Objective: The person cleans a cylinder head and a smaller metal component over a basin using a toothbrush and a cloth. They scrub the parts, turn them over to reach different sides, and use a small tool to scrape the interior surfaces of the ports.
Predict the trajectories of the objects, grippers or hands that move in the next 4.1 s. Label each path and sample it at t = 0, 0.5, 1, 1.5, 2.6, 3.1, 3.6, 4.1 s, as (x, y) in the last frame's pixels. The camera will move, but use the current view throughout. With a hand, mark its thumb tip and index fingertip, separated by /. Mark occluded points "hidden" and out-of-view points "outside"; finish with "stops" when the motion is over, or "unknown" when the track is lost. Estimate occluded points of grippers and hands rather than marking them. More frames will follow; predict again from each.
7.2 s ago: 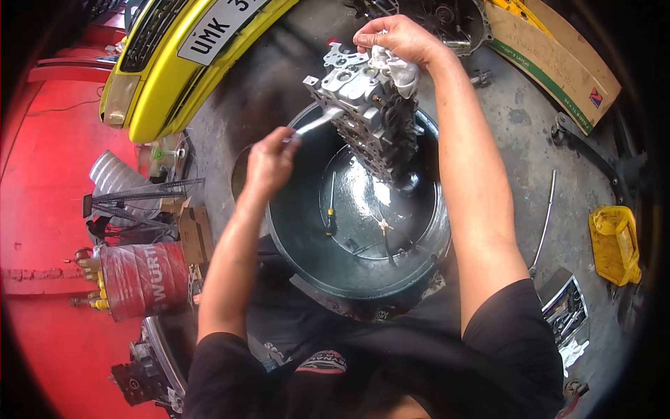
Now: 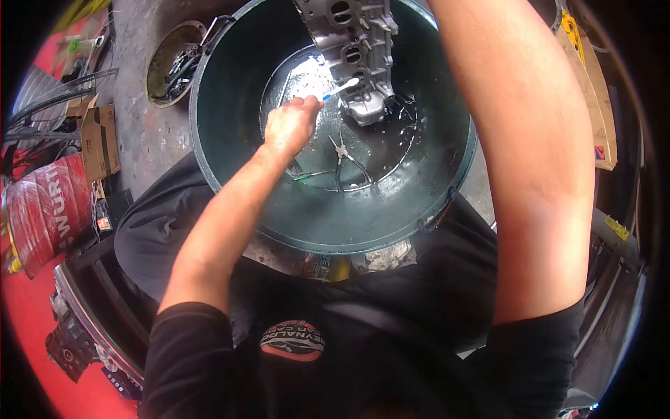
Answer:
aluminium cylinder head: hidden hidden (313, 106) (290, 75) (227, 126) (376, 94) (415, 91) (420, 83)
white cloth: hidden hidden hidden (357, 112) (175, 217) (420, 144) (545, 138) (547, 116)

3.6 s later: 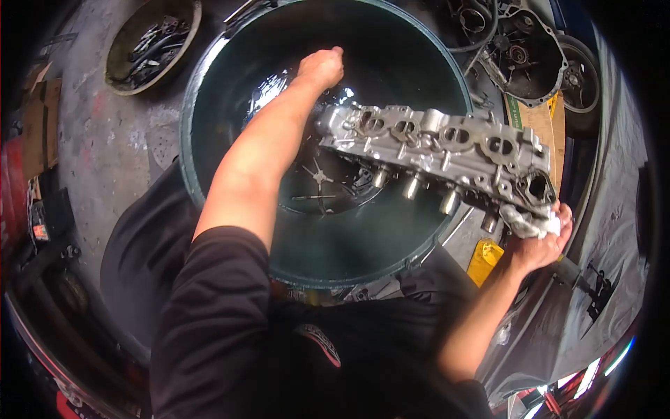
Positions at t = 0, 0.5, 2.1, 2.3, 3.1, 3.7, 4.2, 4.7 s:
aluminium cylinder head: (434, 152) (439, 144) (441, 137) (437, 131) (427, 141) stops
white cloth: (530, 222) (537, 210) (540, 204) (551, 200) (535, 149) (536, 143) (537, 143) (537, 150)
left hand: (339, 57)/(334, 53) (350, 73)/(351, 66) (400, 105)/(395, 103) (396, 110)/(394, 109) (391, 121)/(393, 119) (391, 127)/(393, 125) stops
right hand: (562, 220)/(560, 212) (562, 200)/(565, 187) (574, 187)/(566, 180) (586, 184)/(588, 187) (519, 151)/(519, 135) (524, 145)/(521, 133) (523, 146)/(522, 136) (525, 153)/(523, 142)

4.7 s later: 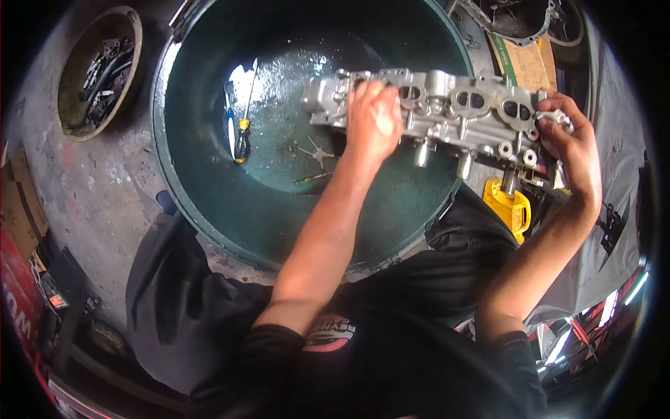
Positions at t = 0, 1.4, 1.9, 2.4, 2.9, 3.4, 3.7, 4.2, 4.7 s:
left hand: (396, 102)/(397, 95) (396, 95)/(399, 78) (400, 89)/(397, 74) (402, 91)/(404, 75) (394, 90)/(395, 75) (397, 88)/(401, 71) (399, 93)/(403, 74) (388, 81)/(384, 68) (381, 85)/(386, 75)

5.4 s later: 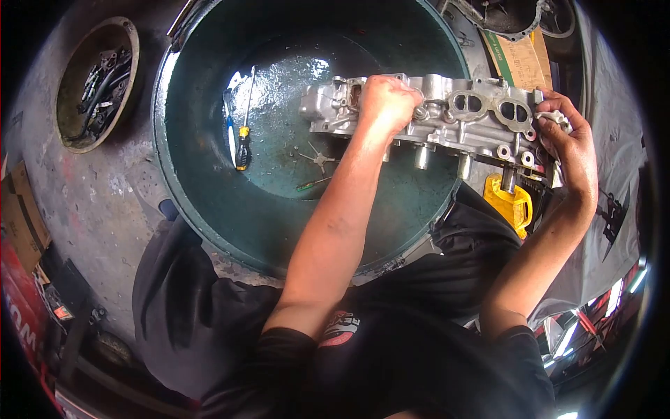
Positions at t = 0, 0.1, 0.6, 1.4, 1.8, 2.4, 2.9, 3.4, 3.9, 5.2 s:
small dark abrasive pad: hidden hidden hidden (407, 92) (406, 90) (409, 96) (412, 100) (402, 55) (416, 87) (412, 88)
left hand: (419, 97)/(417, 97) (418, 98)/(415, 99) (331, 73)/(322, 54) (420, 107)/(423, 94) (421, 104)/(423, 97) (391, 80)/(388, 68) (413, 105)/(409, 99) (404, 64)/(398, 61) (421, 96)/(396, 95) (416, 88)/(394, 87)

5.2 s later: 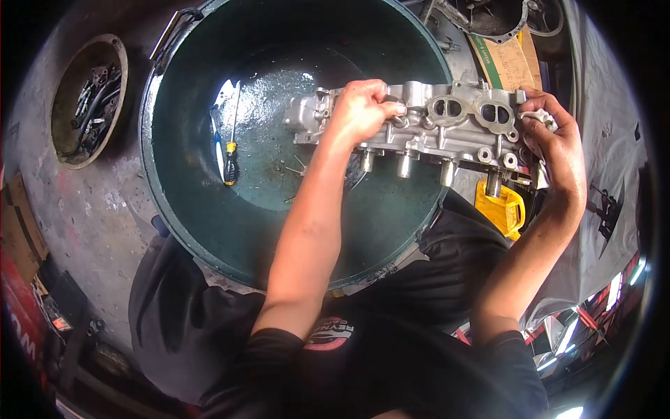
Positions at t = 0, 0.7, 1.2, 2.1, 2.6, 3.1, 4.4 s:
aluminium cylinder head: (415, 124) (431, 119) (425, 123) (412, 115) (412, 119) (412, 120) (406, 128)
left hand: (396, 100)/(373, 100) (339, 69)/(341, 63) (372, 66)/(365, 58) (378, 117)/(399, 96) (374, 111)/(394, 93) (366, 113)/(388, 94) (534, 121)/(529, 114)
right hand: (528, 119)/(526, 110) (534, 137)/(529, 126) (530, 126)/(528, 115) (531, 118)/(528, 109) (531, 125)/(528, 116) (530, 122)/(528, 114) (545, 114)/(527, 106)

